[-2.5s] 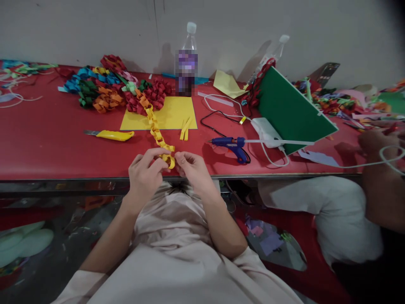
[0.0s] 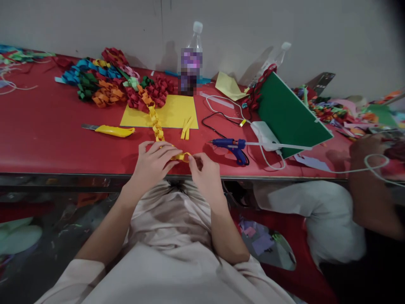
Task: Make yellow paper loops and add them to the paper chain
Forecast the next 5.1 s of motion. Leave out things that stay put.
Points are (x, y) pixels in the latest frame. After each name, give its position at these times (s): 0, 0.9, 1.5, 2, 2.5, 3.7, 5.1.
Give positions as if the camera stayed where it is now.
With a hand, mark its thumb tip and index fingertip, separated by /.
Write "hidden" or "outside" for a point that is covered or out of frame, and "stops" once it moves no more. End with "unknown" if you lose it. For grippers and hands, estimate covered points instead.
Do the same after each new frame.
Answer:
yellow paper strip: (184, 129) (180, 148) (187, 169) (188, 171) (183, 177) (190, 187) (180, 168)
left hand: (176, 160)/(182, 153) (174, 154)/(174, 143) (180, 189)/(196, 190) (170, 184)/(187, 177) (182, 178)/(192, 167) (174, 181)/(176, 186) (175, 165)/(174, 165)
right hand: (188, 156)/(190, 162) (193, 159)/(189, 157) (190, 152)/(189, 142) (199, 158)/(198, 169) (182, 186)/(184, 190) (195, 184)/(193, 181) (178, 151)/(177, 156)

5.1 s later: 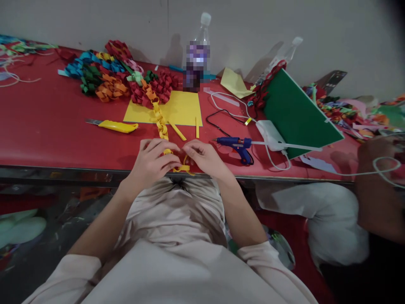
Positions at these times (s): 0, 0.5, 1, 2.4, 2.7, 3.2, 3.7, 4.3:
yellow paper strip: (184, 165) (182, 164) (192, 160) (178, 150) (180, 150) (174, 152) stops
blue hot glue gun: (237, 146) (237, 146) (237, 146) (237, 146) (237, 146) (235, 144) (229, 153) (226, 155)
left hand: (178, 163)/(178, 162) (183, 161)/(186, 150) (184, 164)/(184, 143) (181, 148)/(180, 141) (180, 151)/(178, 141) (173, 149)/(170, 142) (171, 149)/(168, 142) (170, 148)/(168, 142)
right hand: (183, 148)/(181, 154) (185, 167)/(190, 152) (196, 163)/(194, 161) (187, 151)/(181, 149) (196, 158)/(190, 153) (230, 151)/(231, 147) (218, 163)/(216, 160) (214, 165)/(214, 166)

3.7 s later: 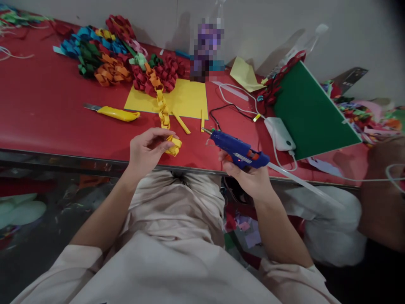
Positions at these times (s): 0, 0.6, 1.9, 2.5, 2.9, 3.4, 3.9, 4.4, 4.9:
blue hot glue gun: (237, 149) (233, 152) (212, 156) stops
right hand: (224, 160)/(222, 156) (220, 161)/(218, 162) (201, 164)/(203, 160) (200, 163)/(202, 160) (201, 163)/(204, 162) (200, 162)/(208, 166) stops

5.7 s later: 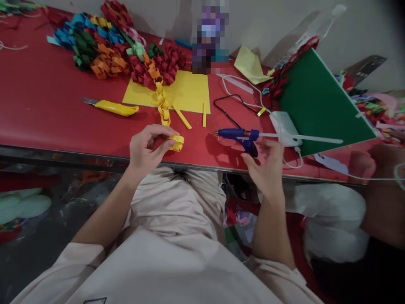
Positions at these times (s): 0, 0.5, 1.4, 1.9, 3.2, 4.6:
yellow paper strip: (178, 140) (180, 139) (185, 141) (181, 136) (188, 142) (196, 141)
left hand: (177, 142)/(172, 134) (177, 143)/(175, 136) (181, 146)/(183, 143) (182, 143)/(171, 131) (187, 147)/(191, 138) (158, 130)/(153, 133)
right hand: (243, 154)/(253, 147) (185, 144)/(187, 136) (187, 144)/(187, 143) (189, 144)/(187, 142) (182, 142)/(188, 152) (198, 141)/(197, 150)

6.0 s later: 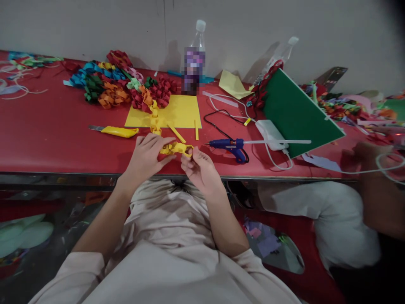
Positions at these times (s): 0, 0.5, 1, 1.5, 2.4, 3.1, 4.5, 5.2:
paper chain with yellow links: (156, 127) (159, 142) (172, 139) (155, 128) (153, 123) (152, 123) (155, 132) (157, 136)
yellow paper strip: (188, 152) (187, 160) (200, 166) (182, 146) (177, 151) (174, 152) (181, 162) (183, 163)
yellow paper strip: (177, 133) (177, 133) (177, 133) (177, 133) (177, 133) (177, 133) (186, 149) (177, 177)
left hand: (174, 155)/(175, 139) (159, 147)/(167, 132) (164, 125)/(172, 118) (139, 99)/(154, 89) (176, 155)/(176, 151) (174, 157)/(173, 153) (174, 163)/(178, 164) (170, 198)/(182, 194)
right hand: (193, 147)/(191, 158) (185, 160)/(187, 166) (195, 170)/(195, 159) (178, 149)/(181, 139) (171, 155)/(179, 146) (177, 152)/(175, 149) (195, 161)/(197, 153) (184, 158)/(180, 159)

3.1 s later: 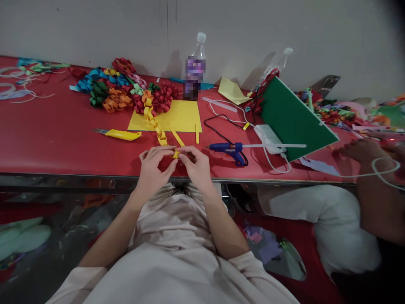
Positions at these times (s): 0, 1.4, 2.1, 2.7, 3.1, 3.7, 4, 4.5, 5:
paper chain with yellow links: (156, 127) (157, 135) (160, 139) (160, 139) (160, 139) (160, 139) (160, 139) (160, 139) (158, 136)
yellow paper strip: (176, 155) (182, 165) (185, 165) (185, 165) (185, 165) (185, 165) (185, 165) (185, 165) (180, 163)
yellow paper strip: (178, 139) (187, 151) (179, 178) (185, 175) (180, 176) (176, 179) (186, 204) (199, 159) (194, 167)
left hand: (175, 159)/(175, 156) (175, 165)/(180, 166) (172, 197)/(184, 194) (166, 184)/(176, 188) (170, 185)/(177, 180) (174, 181)/(179, 191) (187, 201)/(175, 213) (170, 169)/(173, 157) (179, 167)/(184, 155)
right hand: (179, 154)/(177, 151) (196, 163)/(197, 155) (185, 160)/(181, 161) (197, 164)/(192, 171) (193, 178)/(191, 177) (187, 179)/(180, 180) (190, 197)/(182, 200) (201, 178)/(200, 178) (201, 176)/(203, 184)

